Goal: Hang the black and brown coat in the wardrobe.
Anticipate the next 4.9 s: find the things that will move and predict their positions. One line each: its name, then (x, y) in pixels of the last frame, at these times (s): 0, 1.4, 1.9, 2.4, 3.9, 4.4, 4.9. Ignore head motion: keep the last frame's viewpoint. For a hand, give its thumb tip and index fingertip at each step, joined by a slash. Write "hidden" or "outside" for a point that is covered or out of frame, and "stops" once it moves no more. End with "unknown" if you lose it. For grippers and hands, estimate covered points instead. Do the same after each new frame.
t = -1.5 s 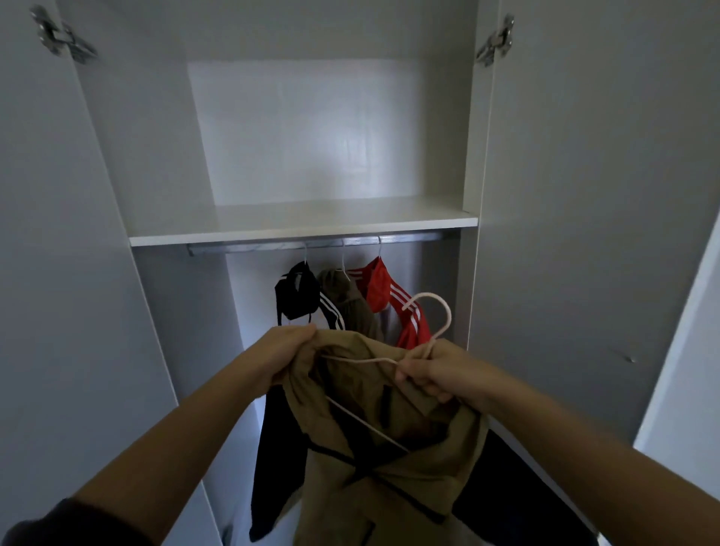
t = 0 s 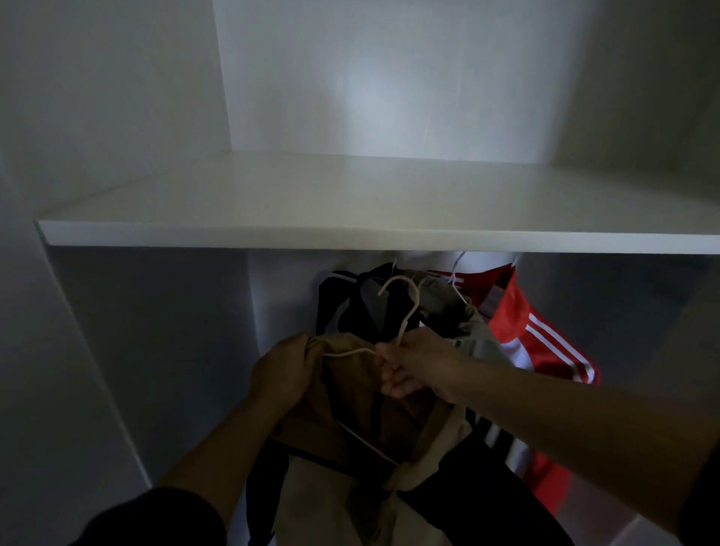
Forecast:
black and brown coat on a hanger: (377, 462) (349, 369) (347, 393) (356, 409) (364, 432) (372, 410) (360, 392)
left hand: (316, 343)/(309, 363) (282, 284)/(282, 279) (294, 344)/(297, 347) (296, 317)/(306, 320) (328, 431)/(318, 442) (325, 424)/(325, 422) (315, 419)/(323, 423)
right hand: (377, 346)/(377, 365) (343, 263)/(341, 279) (356, 344)/(342, 309) (351, 370)/(351, 370) (346, 384)/(339, 390) unknown

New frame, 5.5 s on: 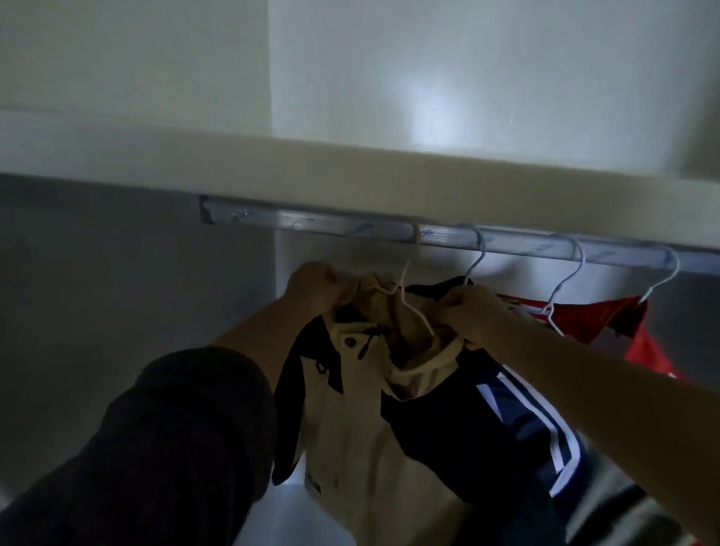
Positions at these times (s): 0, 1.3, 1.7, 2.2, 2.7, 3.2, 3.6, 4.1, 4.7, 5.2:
black and brown coat on a hanger: (399, 422) (395, 482) (386, 488) (303, 485) (285, 471) (295, 407) stops
navy and white track jacket: (534, 428) (534, 428) (533, 511) (455, 496) (431, 482) (469, 473) (466, 410) stops
olive grey jacket: (613, 501) (613, 501) (613, 501) (613, 501) (548, 483) (562, 489) (559, 497) (601, 506) (622, 542) outside
red and white track jacket: (613, 332) (613, 332) (613, 332) (613, 332) (613, 332) (680, 510) (650, 498) (639, 495) (631, 488) (631, 488)
left hand: (344, 278)/(339, 288) (377, 340)/(381, 336) (426, 409)/(423, 423) (298, 393)/(290, 392) (388, 395)/(351, 354) (509, 397)/(483, 363) (568, 427)/(530, 414) (565, 441)/(576, 483) outside unknown
right hand: (435, 304)/(434, 311) (468, 395)/(471, 419) (491, 409)/(501, 440) (459, 453)/(456, 456) (575, 405)/(592, 385) (665, 406)/(696, 369) (676, 433)/(671, 431) (682, 441)/(681, 438) outside unknown

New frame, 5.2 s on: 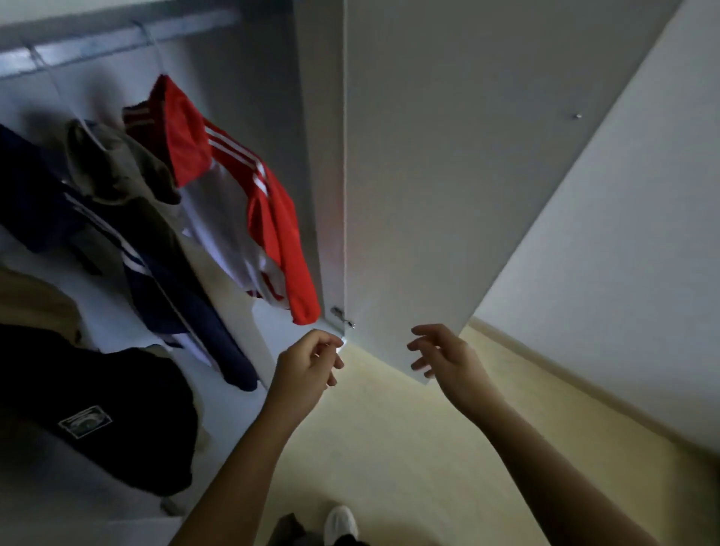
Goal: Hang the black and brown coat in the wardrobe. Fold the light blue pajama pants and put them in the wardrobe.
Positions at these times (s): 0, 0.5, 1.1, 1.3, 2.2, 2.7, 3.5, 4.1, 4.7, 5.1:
left hand: (329, 350)/(342, 349) (706, 494)/outside outside outside outside outside outside outside outside outside
right hand: (423, 343)/(411, 334) outside outside outside outside outside outside outside outside outside

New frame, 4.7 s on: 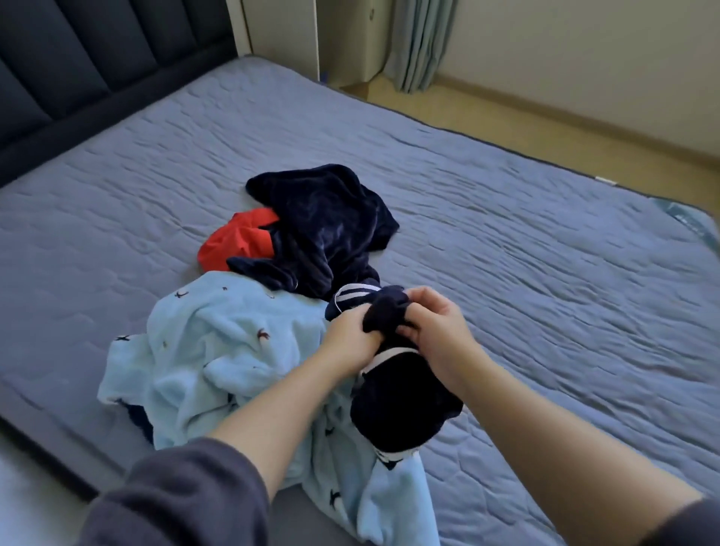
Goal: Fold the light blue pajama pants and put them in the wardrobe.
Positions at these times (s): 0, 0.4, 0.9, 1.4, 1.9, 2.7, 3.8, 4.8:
navy zip top with white stripes: (396, 371) (456, 242) (497, 315) stops
light blue pajama top: (231, 349) (231, 349) (267, 354) (317, 348) (424, 291) (353, 174) (314, 224) (314, 224)
light blue pajama pants: hidden hidden (384, 479) (384, 479) (384, 479) (384, 479) (333, 445) hidden
left hand: (381, 328)/(392, 322) (503, 205)/(513, 167) (267, 394)/(271, 341) (357, 281)/(372, 296) (382, 295)/(385, 287) (396, 64)/(321, 42) (250, 471)/(250, 435) unknown
right hand: (396, 310)/(391, 300) (517, 200)/(527, 163) (417, 383)/(420, 349) (355, 337)/(361, 315) (534, 251)/(531, 233) (450, 235)/(461, 197) (345, 381)/(342, 385) unknown

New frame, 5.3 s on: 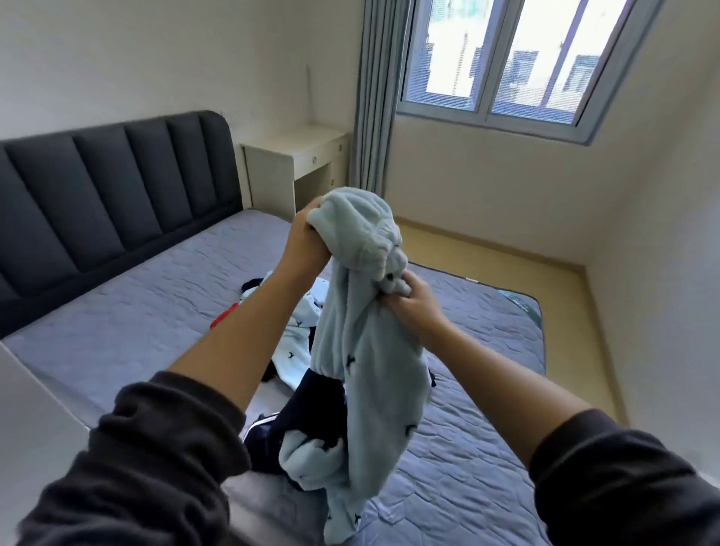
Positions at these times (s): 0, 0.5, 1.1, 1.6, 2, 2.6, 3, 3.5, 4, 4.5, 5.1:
light blue pajama pants: (366, 349) (313, 309) (335, 419) (340, 436) (351, 436) (357, 417) (368, 374) (426, 331) (442, 332) (465, 318) (531, 237)
navy track pants with white stripes: (302, 422) (302, 422) (302, 422) (285, 430) (288, 437) (269, 373) (327, 364) (327, 364) (327, 364) (327, 364) hidden
left hand: (341, 222)/(346, 214) (318, 250)/(326, 238) (296, 424)/(300, 409) (285, 463)/(287, 438) (273, 486)/(279, 473) (262, 363)/(263, 357) (388, 326)/(385, 341) (413, 151)/(415, 155) (450, 50)/(446, 50) (353, 62)/(341, 62) (357, 53)/(394, 55)
right hand: (382, 292)/(380, 276) (380, 280)/(378, 273) (347, 429)/(345, 399) (342, 431)/(340, 425) (369, 433)/(366, 422) (382, 408)/(387, 403) (400, 370)/(397, 355) (529, 386)/(522, 385) (436, 273)/(433, 230) (541, 323)/(567, 336) outside

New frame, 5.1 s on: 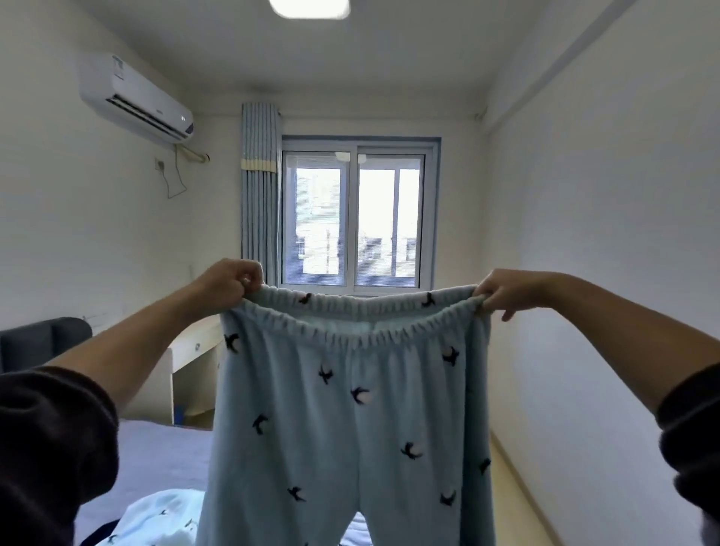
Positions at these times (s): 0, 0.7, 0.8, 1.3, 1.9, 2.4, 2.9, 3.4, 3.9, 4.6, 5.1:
light blue pajama pants: (354, 422) (374, 386) (374, 392) (355, 413) (348, 401) (347, 413) (372, 427) (376, 412) (357, 412) (336, 429) (337, 425)
left hand: (226, 291)/(254, 293) (246, 265)/(239, 258) (255, 266)/(251, 248) (254, 278)/(268, 282) (353, 262)/(348, 259) (359, 292)/(345, 289) (360, 395)/(380, 382) (318, 377)/(327, 348) (308, 350)/(307, 340) (291, 348)/(291, 342) (255, 350)/(250, 351)
right hand: (482, 312)/(480, 315) (482, 262)/(489, 257) (478, 269)/(478, 257) (463, 276)/(453, 281) (372, 276)/(367, 268) (378, 322)/(375, 308) (395, 326)/(393, 311) (434, 328)/(434, 318) (407, 353)/(385, 341) (399, 382)/(370, 382) (428, 359)/(419, 353)

